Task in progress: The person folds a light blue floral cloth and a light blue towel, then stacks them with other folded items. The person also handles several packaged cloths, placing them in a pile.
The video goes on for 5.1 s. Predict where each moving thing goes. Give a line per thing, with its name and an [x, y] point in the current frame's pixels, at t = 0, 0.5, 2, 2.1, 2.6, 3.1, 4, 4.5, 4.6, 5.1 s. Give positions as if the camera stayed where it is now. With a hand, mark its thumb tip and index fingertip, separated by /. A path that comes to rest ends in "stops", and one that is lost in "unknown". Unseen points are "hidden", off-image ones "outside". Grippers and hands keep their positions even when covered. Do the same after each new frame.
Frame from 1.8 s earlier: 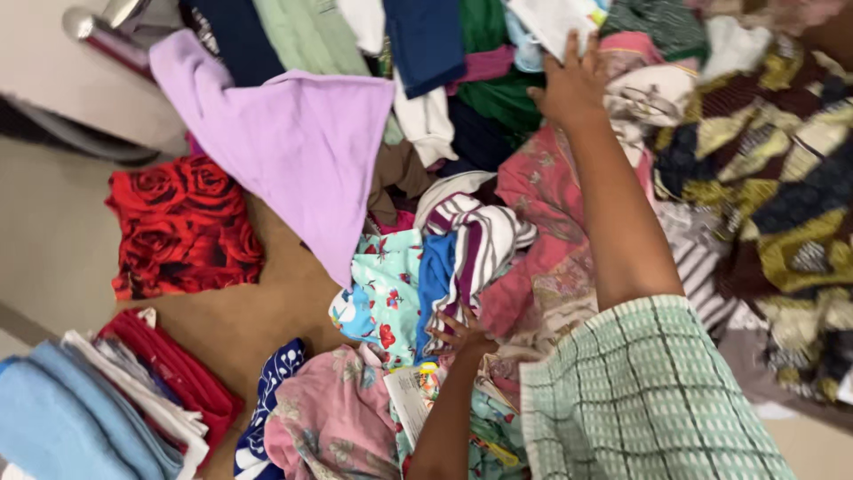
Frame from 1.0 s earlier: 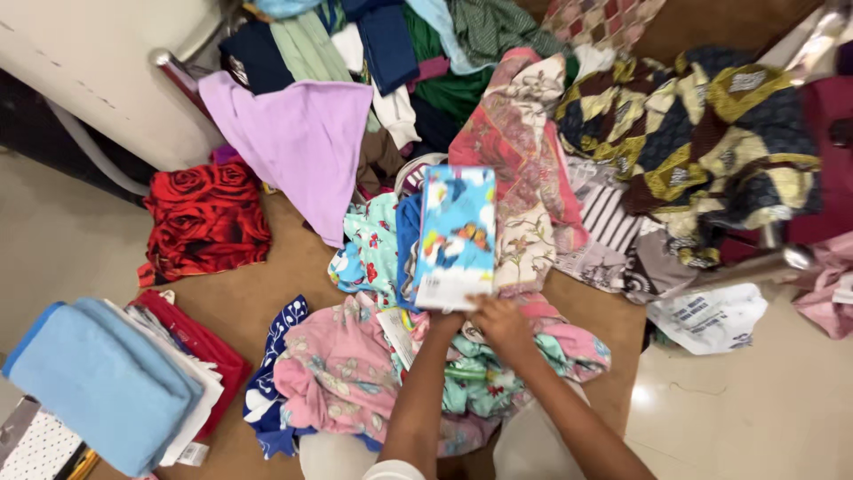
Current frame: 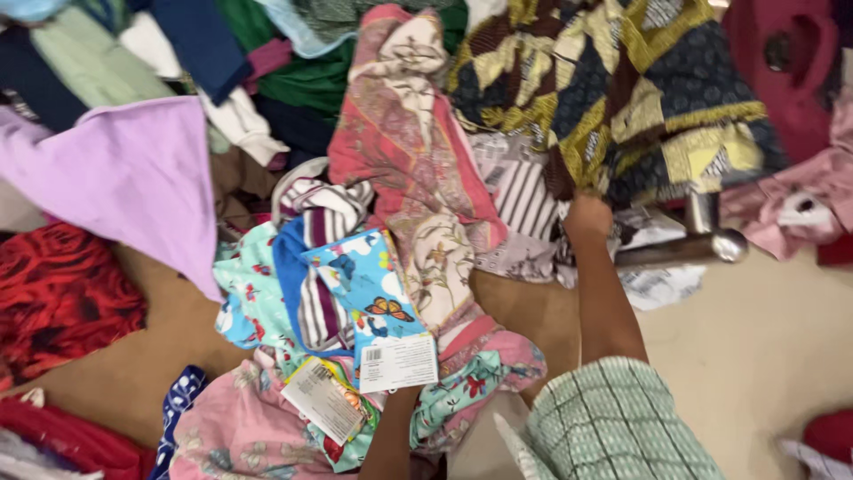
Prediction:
blue butterfly-print cloth pack: [373, 307] [365, 281] stops
red rose-print cloth: [60, 300] [60, 300] [61, 284] [48, 290] [88, 306] [59, 285] [208, 419] [276, 317] [350, 339] [356, 291]
large brown, yellow and navy patchwork sheet: [613, 100] [532, 279] [495, 336] stops
grey and white striped cloth: [522, 207] [471, 223] [430, 286] [430, 286] [430, 286] [430, 286] [430, 286] [430, 286] [430, 286] hidden
left hand: [436, 360]/[422, 342] [447, 370]/[435, 350] [49, 306]/[37, 312] [37, 295]/[31, 294] [98, 357]/[93, 347] [9, 308]/outside [66, 444]/[43, 432] outside outside [209, 462]/[182, 456]
right hand: [572, 213]/[575, 191] [447, 388]/[446, 373] [330, 412]/[357, 356] [325, 411]/[350, 354] [325, 400]/[344, 346] [327, 401]/[342, 359] [262, 313]/[243, 298] [380, 179]/[381, 159] [427, 194]/[425, 175] [573, 352]/[568, 339]

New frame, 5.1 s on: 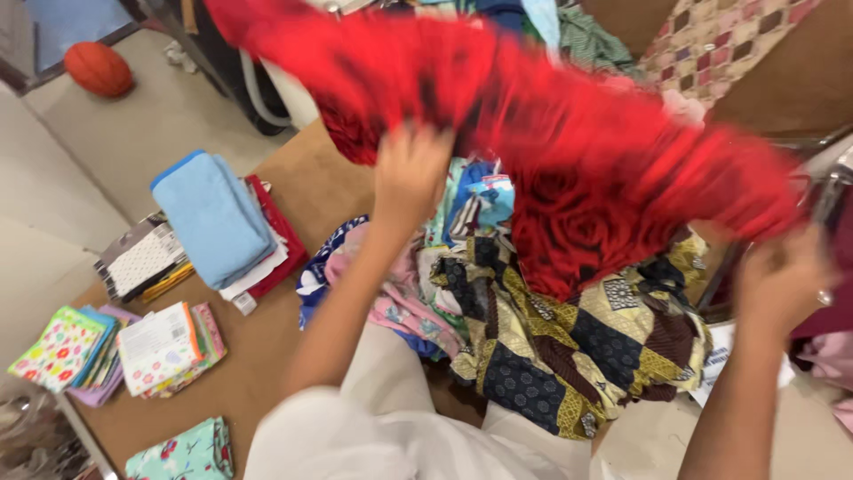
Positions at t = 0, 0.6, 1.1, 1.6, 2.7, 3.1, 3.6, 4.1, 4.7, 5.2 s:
red rose-print cloth: [546, 147] [518, 209] [528, 240] stops
large brown, yellow and navy patchwork sheet: [573, 340] [573, 340] hidden hidden hidden hidden hidden hidden hidden [559, 360]
small patchwork cloth bunched with orange cloth: [242, 154] [242, 154] [242, 154] [242, 154] [228, 180] [209, 172] [183, 126] [239, 56] [413, 146] [546, 218]
left hand: [426, 176]/[431, 150] [358, 298]/[355, 294] [288, 156]/[291, 153] [153, 118]/[164, 117] [248, 178]/[240, 185] [207, 190]/[202, 191] [171, 136]/[164, 131] [225, 51]/[218, 48] [369, 152]/[362, 147] [397, 314]/[395, 292]
right hand: [662, 294]/[660, 288] [435, 259]/[431, 254] [320, 168]/[320, 160] [293, 124]/[296, 115] [291, 116]/[289, 108] [290, 115]/[288, 108] [292, 115]/[289, 106] [300, 117]/[301, 107] [435, 164]/[432, 153] [568, 332]/[593, 312]

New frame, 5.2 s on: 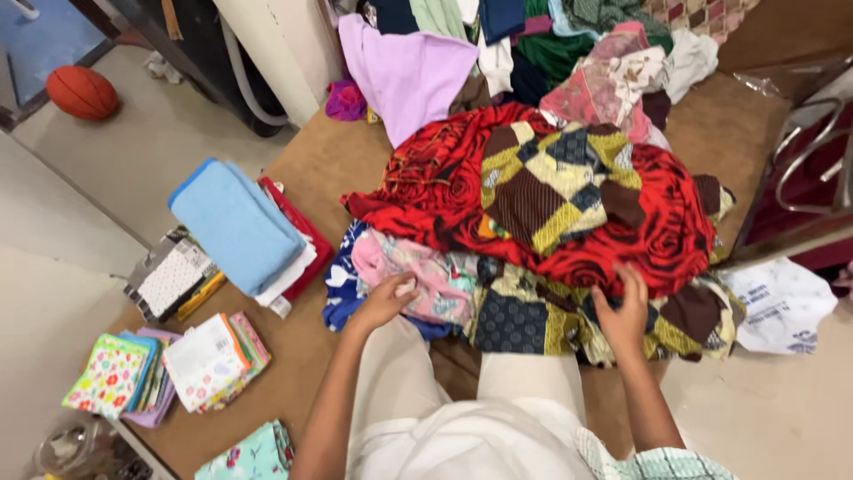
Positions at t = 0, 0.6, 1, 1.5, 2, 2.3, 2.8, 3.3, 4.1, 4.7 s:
large brown, yellow and navy patchwork sheet: [586, 320] [578, 338] [587, 323] [588, 334] [565, 324] [553, 311] [552, 327] stops
pink floral garment: [416, 277] [415, 265] [413, 262] [410, 287] [386, 269] [376, 268] [362, 301] [347, 314] [390, 261] [401, 273]
left hand: [415, 292]/[410, 271] [468, 267]/[473, 251] [468, 263]/[475, 252] [317, 358]/[319, 343] [411, 304]/[411, 278] [425, 302]/[427, 271] [410, 346]/[404, 313] [398, 364]/[377, 325] [425, 297]/[429, 273] [445, 359]/[455, 317]
right hand: [593, 288]/[617, 264] [617, 284]/[625, 231] [599, 374]/[600, 371] [514, 426]/[507, 413] [487, 317]/[496, 281] [469, 302]/[488, 268] [478, 425]/[460, 368] [463, 398]/[454, 354] [455, 248]/[464, 246] [524, 361]/[522, 345]

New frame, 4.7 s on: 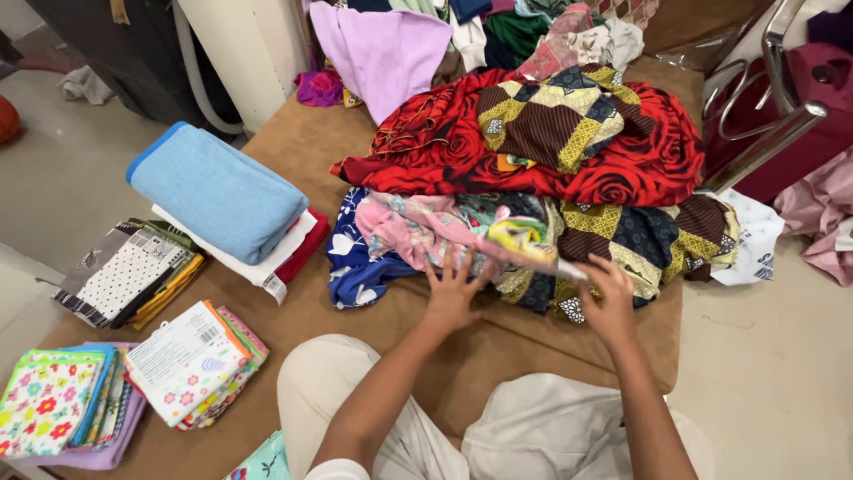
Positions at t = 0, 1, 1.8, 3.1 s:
pink floral garment: [420, 229] [434, 143] [441, 186] [441, 186]
floral cloth pack with yellow and green edges: [526, 248] [555, 179] [528, 234] [476, 257]
left hand: [480, 315]/[486, 266] [496, 191]/[509, 174] [532, 285]/[521, 260] [477, 289]/[484, 266]
right hand: [576, 283]/[571, 265] [577, 210]/[579, 204] [543, 300]/[552, 286] [600, 343]/[595, 332]

